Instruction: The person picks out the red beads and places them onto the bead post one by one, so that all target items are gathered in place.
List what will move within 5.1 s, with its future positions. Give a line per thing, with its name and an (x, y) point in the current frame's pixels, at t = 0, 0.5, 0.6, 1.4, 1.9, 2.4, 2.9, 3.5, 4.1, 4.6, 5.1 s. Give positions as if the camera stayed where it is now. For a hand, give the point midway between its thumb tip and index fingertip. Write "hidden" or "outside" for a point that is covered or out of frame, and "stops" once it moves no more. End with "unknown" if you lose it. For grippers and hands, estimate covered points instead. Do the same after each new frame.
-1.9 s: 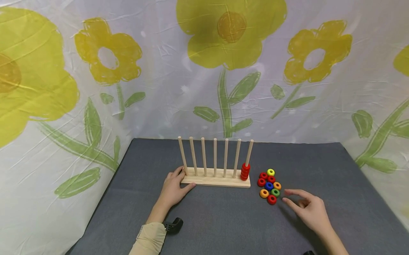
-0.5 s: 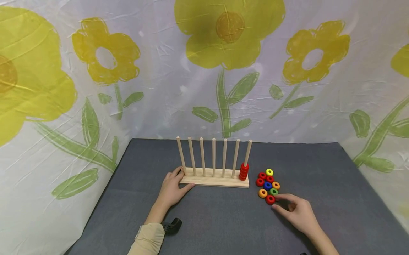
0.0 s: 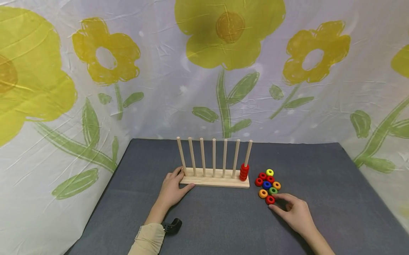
red bead: (270, 200) (270, 200) (270, 200) (272, 198) (273, 194) (270, 188) (267, 179) (262, 171) (261, 167) (258, 162) (258, 159)
right hand: (264, 200) (264, 200) (264, 199) (264, 198) (265, 195) (263, 188) (259, 179) (257, 172) (255, 168) (254, 163) (253, 160)

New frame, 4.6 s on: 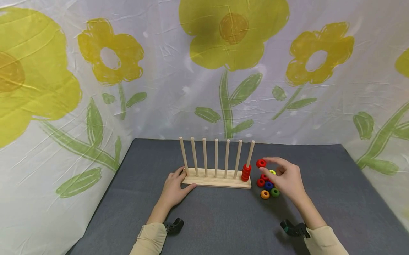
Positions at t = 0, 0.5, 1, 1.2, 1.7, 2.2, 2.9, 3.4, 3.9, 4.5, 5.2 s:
red bead: (261, 163) (261, 160) (260, 157) (260, 154) (259, 151) (260, 148) (261, 143) (259, 140) (256, 139) (254, 141) (248, 163)
right hand: (256, 164) (256, 161) (254, 157) (254, 155) (253, 152) (254, 149) (255, 144) (254, 142) (250, 141) (248, 142) (248, 144)

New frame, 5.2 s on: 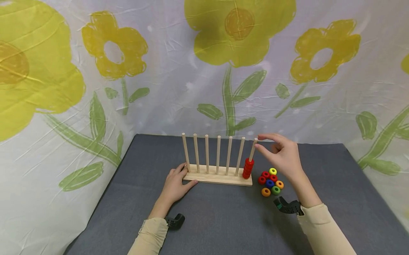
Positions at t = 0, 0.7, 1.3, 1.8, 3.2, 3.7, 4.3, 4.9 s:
right hand: (250, 142) (261, 146) (268, 153) (273, 157) (278, 168) (275, 172) (275, 175) (273, 177)

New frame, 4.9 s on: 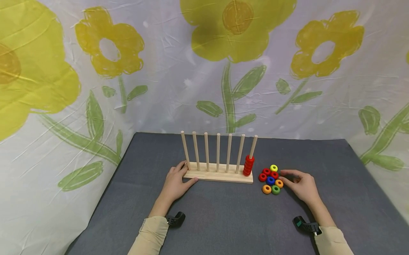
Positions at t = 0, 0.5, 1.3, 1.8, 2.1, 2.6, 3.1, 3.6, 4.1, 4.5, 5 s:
red bead: (274, 175) (274, 175) (273, 175) (273, 174) (274, 173) (275, 169) (276, 165) (275, 164) (272, 161) (267, 158) (264, 155)
right hand: (274, 175) (271, 176) (269, 176) (268, 176) (269, 174) (269, 170) (269, 166) (269, 165) (265, 162) (261, 159) (259, 156)

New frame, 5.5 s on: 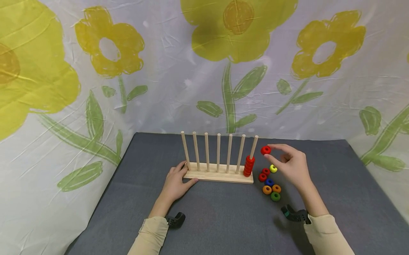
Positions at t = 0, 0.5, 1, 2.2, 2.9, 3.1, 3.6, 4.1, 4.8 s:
red bead: (266, 150) (266, 145) (266, 142) (262, 135) (257, 136) (256, 137) (256, 140) (251, 156) (251, 156)
right hand: (260, 151) (261, 146) (260, 143) (257, 137) (252, 138) (251, 138) (250, 141) (253, 141) (261, 148)

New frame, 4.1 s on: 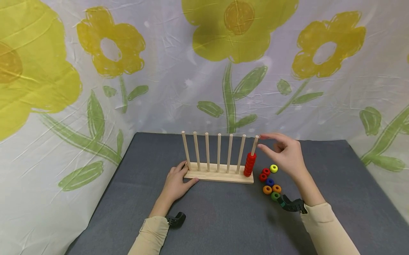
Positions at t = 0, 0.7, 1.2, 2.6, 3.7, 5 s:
right hand: (254, 141) (261, 148) (267, 157) (267, 170) (262, 170) (262, 170)

